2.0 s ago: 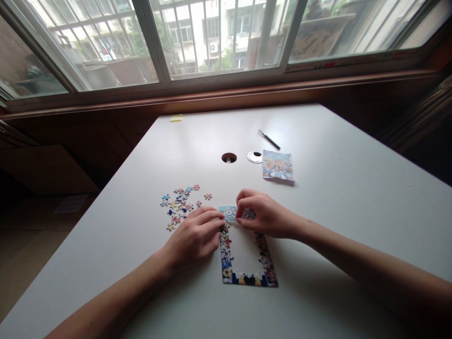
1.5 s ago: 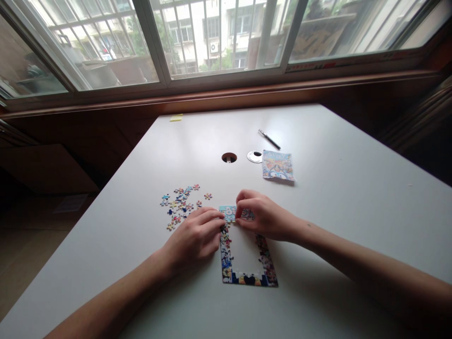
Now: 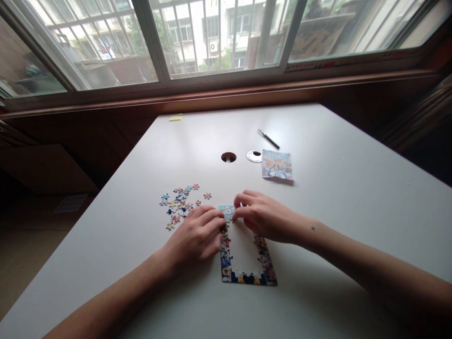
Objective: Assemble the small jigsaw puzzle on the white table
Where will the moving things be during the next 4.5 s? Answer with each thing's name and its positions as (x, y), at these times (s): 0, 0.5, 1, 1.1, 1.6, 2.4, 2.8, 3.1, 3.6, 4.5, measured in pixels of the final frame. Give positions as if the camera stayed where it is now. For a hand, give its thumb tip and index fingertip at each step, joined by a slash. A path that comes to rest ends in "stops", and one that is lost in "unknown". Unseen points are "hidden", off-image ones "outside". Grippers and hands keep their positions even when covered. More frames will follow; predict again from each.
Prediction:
light blue jigsaw piece: (189, 188) (189, 188) (189, 188) (189, 188) (189, 188) (213, 186) (234, 198) (234, 199) (238, 215) (237, 219)
left hand: (221, 233)/(230, 225) (220, 233)/(229, 225) (162, 188)/(162, 189) (154, 188)/(156, 188) (166, 192)/(169, 193) (213, 188)/(213, 184) (235, 204)/(233, 199) (236, 204)/(234, 199) (229, 221)/(235, 224) (229, 225)/(239, 227)
right hand: (244, 216)/(236, 223) (245, 217)/(237, 224) (246, 209)/(237, 211) (249, 200)/(242, 203) (251, 196)/(247, 196) (249, 196)/(245, 194) (240, 204)/(240, 198) (240, 205)/(240, 199) (249, 218)/(248, 217) (246, 221)/(246, 221)

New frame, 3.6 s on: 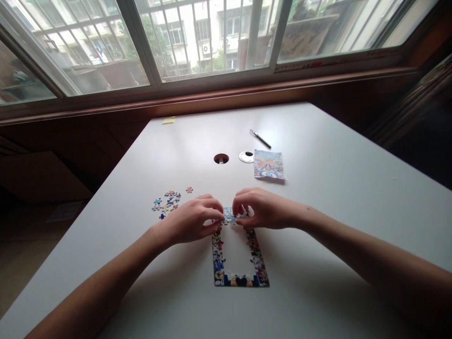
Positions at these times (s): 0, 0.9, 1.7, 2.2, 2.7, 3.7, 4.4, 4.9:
blue patterned jigsaw piece: (155, 208) (155, 208) (155, 208) (155, 208) (155, 208) (156, 208) (191, 204) (230, 217)
left hand: (221, 223)/(227, 227) (221, 227)/(230, 229) (222, 233)/(232, 229) (224, 235)/(235, 226) (225, 232)/(232, 227) (153, 211)/(153, 212) (187, 205)/(192, 202) (222, 220)/(232, 216)
right hand: (241, 219)/(239, 219) (238, 222)/(238, 223) (240, 221)/(238, 222) (247, 221)/(235, 229) (241, 217)/(237, 227) (246, 192)/(238, 195) (259, 214)/(250, 215) (255, 230)/(241, 221)

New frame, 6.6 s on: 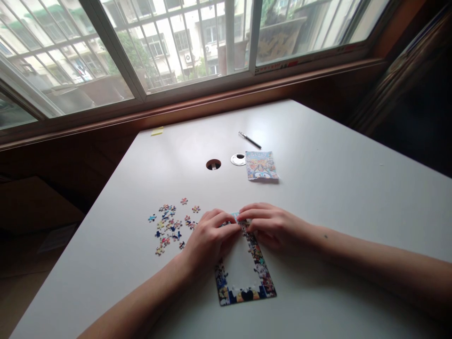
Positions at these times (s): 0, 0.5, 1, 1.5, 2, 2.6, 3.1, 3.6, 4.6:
left hand: (238, 231)/(245, 231) (238, 244)/(243, 231) (240, 247)/(247, 231) (236, 249)/(247, 232) (226, 237)/(241, 230) (232, 242)/(246, 236) (225, 234)/(241, 233) (216, 231)/(223, 233) (213, 230)/(230, 235)
right hand: (258, 229)/(247, 236) (257, 229)/(248, 237) (255, 229)/(246, 236) (256, 230)/(246, 236) (257, 230)/(246, 236) (256, 230)/(247, 235) (257, 229)/(242, 232) (259, 228)/(248, 232) (256, 230)/(239, 231)

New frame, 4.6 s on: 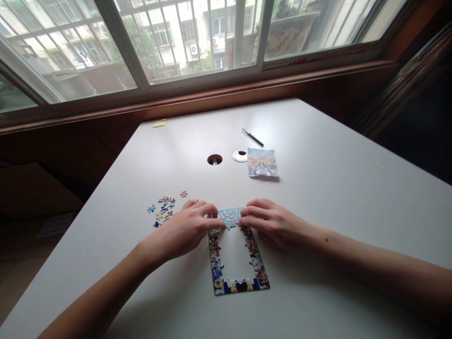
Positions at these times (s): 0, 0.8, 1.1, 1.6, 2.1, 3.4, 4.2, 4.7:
yellow jigsaw piece: (160, 216) (160, 216) (160, 216) (160, 216) (160, 216) (159, 222) (213, 239) (213, 243)
left hand: (211, 223)/(228, 229) (211, 225)/(231, 227) (210, 224)/(217, 227) (192, 212)/(202, 216) (140, 213)/(148, 211) (159, 223)/(161, 221) (208, 243)/(210, 234) (209, 245)/(201, 240)
right hand: (254, 225)/(237, 225) (253, 226)/(233, 225) (253, 225)/(235, 223) (258, 223)/(240, 220) (260, 212)/(259, 210) (263, 214)/(259, 211) (220, 242)/(216, 243) (220, 251)/(218, 247)

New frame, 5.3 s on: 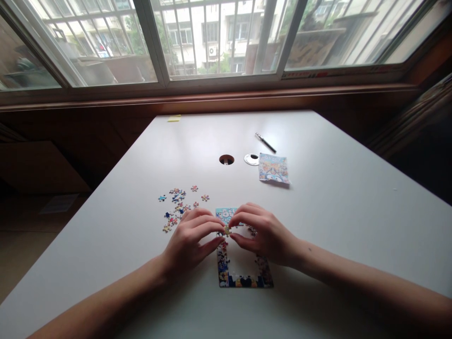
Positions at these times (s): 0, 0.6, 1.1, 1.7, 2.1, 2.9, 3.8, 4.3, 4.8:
right hand: (233, 234)/(231, 230) (233, 235)/(230, 231) (236, 231)/(235, 226) (233, 230)/(234, 227) (233, 230)/(233, 227) (239, 228)/(229, 231) (252, 201)/(250, 202) stops

